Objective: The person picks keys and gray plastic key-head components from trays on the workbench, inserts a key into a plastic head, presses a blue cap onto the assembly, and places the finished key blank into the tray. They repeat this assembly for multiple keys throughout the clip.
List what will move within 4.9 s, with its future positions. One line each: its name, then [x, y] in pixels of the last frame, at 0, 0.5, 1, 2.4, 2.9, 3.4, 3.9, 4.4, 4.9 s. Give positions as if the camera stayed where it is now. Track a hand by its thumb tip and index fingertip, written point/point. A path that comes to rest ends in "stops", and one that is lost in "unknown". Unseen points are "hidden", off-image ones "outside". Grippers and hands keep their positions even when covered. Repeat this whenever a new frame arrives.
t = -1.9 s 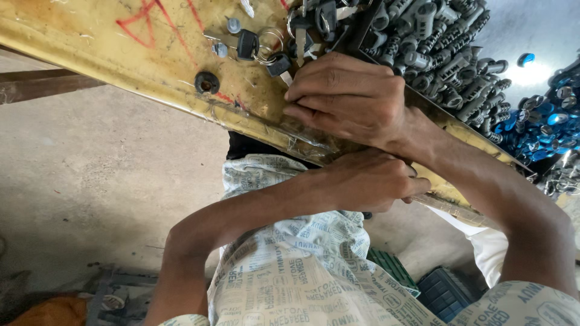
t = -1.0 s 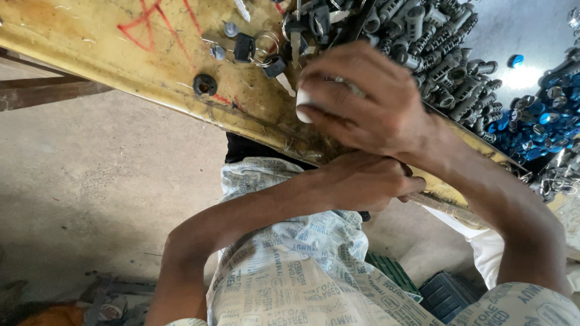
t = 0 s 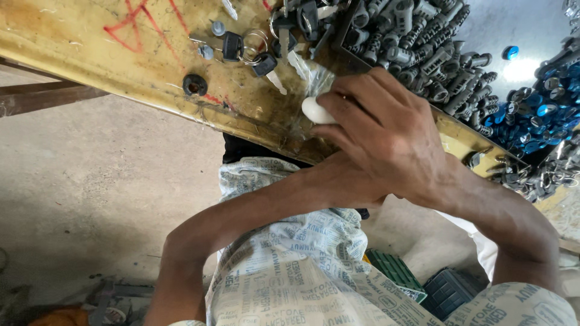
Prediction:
white earbud case: [318, 110] [329, 111] [344, 97] hidden hidden hidden [273, 62] stops
blue lock cap: [510, 53] [510, 53] [510, 53] [510, 53] [510, 53] [510, 53] [510, 53] [512, 49] [401, 197]
gray lock cylinder: hidden hidden hidden hidden hidden hidden hidden [392, 156] [393, 195]
left hand: [396, 178]/[414, 164] [396, 166]/[417, 152] [383, 186]/[403, 186] [390, 180]/[403, 184] [394, 183]/[399, 185] [385, 182]/[400, 189] [378, 195]/[393, 190] [386, 148]/[398, 153] [401, 199]/[396, 194]
right hand: [320, 135]/[333, 106] [327, 134]/[327, 123] [354, 99]/[356, 83] [294, 115]/[301, 100] [294, 114]/[302, 102] [274, 105]/[282, 96] [402, 137]/[410, 116] [527, 61]/[522, 54] [400, 205]/[414, 193]

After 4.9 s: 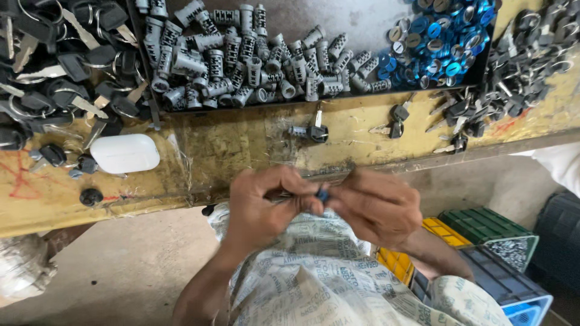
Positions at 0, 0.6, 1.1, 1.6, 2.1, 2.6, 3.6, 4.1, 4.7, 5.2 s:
blue lock cap: [322, 195] [297, 181] [291, 183] [297, 185] [313, 175] hidden hidden hidden hidden hidden
gray lock cylinder: [313, 197] [294, 187] [287, 188] [293, 189] hidden hidden hidden hidden hidden hidden
black keys with attached cylinder: [316, 132] [316, 132] [351, 172] [338, 201] [326, 183] hidden hidden hidden hidden hidden
small metal lock insert: hidden hidden hidden hidden hidden hidden [339, 127] [282, 122] [267, 105] [322, 114]
left hand: [323, 197]/[316, 195] [300, 182]/[306, 176] [293, 189]/[296, 169] [297, 193]/[304, 179] [303, 185]/[319, 171] [237, 151]/[242, 148] [335, 128]/[345, 127] [284, 126]/[289, 127] [263, 112]/[275, 114] [311, 112]/[317, 111]
right hand: [322, 204]/[324, 189] [340, 176]/[341, 171] [365, 160]/[345, 178] [345, 196]/[348, 197] [332, 183]/[342, 190] outside outside outside [304, 63]/[303, 66] [341, 103]/[326, 108]

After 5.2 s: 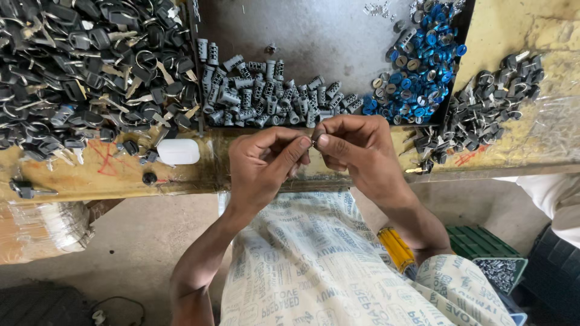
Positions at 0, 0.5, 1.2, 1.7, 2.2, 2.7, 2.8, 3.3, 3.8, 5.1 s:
small metal lock insert: [312, 142] [306, 134] [277, 138] [291, 129] [304, 148] [303, 142] [302, 148] [291, 137] [304, 136] [308, 151]
left hand: [305, 141]/[309, 139] [301, 138]/[304, 137] [273, 143]/[279, 144] [280, 132]/[292, 132] [291, 147]/[301, 146] [298, 147]/[303, 141] [300, 155]/[304, 156] [285, 141]/[292, 144] [299, 139]/[308, 146] [302, 152]/[302, 154]
right hand: [324, 138]/[315, 138] [313, 137]/[310, 136] [250, 4]/outside [297, 135]/[305, 130] [310, 150]/[318, 150] [312, 151]/[314, 142] [310, 154]/[307, 145] [335, 65]/[330, 47] [320, 81]/[317, 66] [316, 158]/[321, 143]

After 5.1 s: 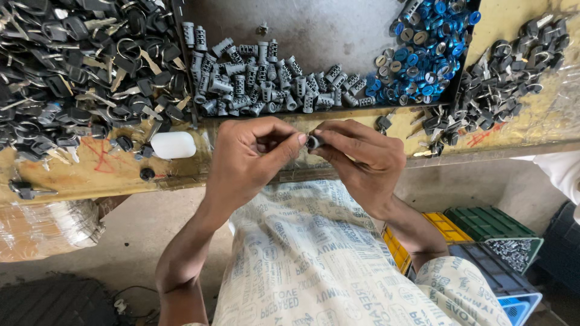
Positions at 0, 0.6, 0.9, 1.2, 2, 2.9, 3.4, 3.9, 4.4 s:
pair of black-headed keys: [382, 124] [382, 124] [382, 124] [382, 124] [382, 124] [382, 124] [345, 147] [326, 164] [308, 165]
gray lock cylinder: [314, 141] [297, 143] [297, 151] [294, 150] [321, 144] [317, 158] [295, 148] [289, 155] [287, 162]
blue lock cap: hidden hidden hidden hidden [327, 139] [322, 156] [299, 146] [293, 153] [292, 163]
left hand: [300, 141]/[301, 142] [299, 127]/[301, 131] [297, 139]/[297, 139] [296, 138]/[297, 139] [315, 143]/[315, 137] [324, 157]/[329, 155] [298, 144]/[302, 139] [297, 158]/[300, 147] [284, 163]/[290, 153]
right hand: [316, 146]/[320, 130] [301, 156]/[308, 131] [398, 33]/[408, 26] [357, 43]/[370, 50] [334, 143]/[337, 137] [360, 164]/[357, 159] [353, 142]/[346, 145] [336, 154]/[336, 154] [313, 165]/[312, 159]

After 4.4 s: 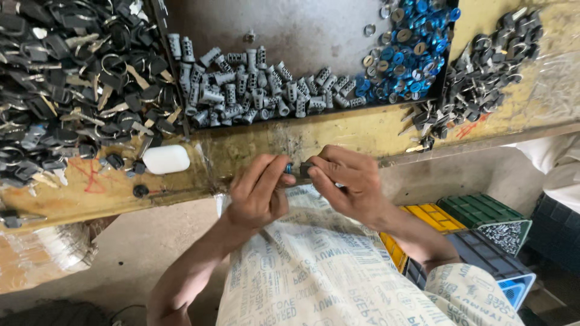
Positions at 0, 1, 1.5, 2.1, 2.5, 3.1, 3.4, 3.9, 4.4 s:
pair of black-headed keys: [306, 169] [312, 135] stops
gray lock cylinder: [284, 168] [292, 142] stops
blue lock cap: [289, 168] [299, 140] stops
small metal lock insert: hidden hidden [268, 141] [258, 142] [267, 137] [306, 134] [308, 133] [307, 139] [244, 136]
left hand: [281, 169]/[286, 159] [292, 144]/[289, 139] [264, 146]/[268, 132] [258, 145]/[261, 143] [264, 141]/[269, 138] [298, 133]/[297, 128] [302, 138]/[300, 131] [307, 147]/[296, 140] [242, 141]/[253, 141]
right hand: [311, 169]/[309, 164] [347, 15]/[348, 8] [276, 152]/[274, 140] outside [323, 6]/[321, 3] [322, 134]/[316, 126] [321, 134]/[318, 127] [317, 135]/[318, 133] [283, 19]/[288, 27]

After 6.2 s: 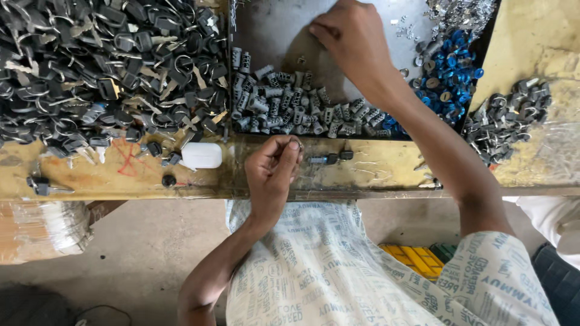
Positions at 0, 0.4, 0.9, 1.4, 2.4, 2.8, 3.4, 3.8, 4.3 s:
small metal lock insert: [298, 143] [289, 148] [283, 146] [283, 146] [316, 154] [323, 162] [331, 164] [324, 156] [308, 161]
left hand: [294, 146]/[302, 147] [286, 152]/[294, 153] [279, 151]/[287, 150] [281, 150]/[289, 151] [305, 156]/[314, 153] [313, 164]/[322, 160] [320, 167]/[327, 162] [318, 160]/[324, 159] [305, 162]/[309, 163]

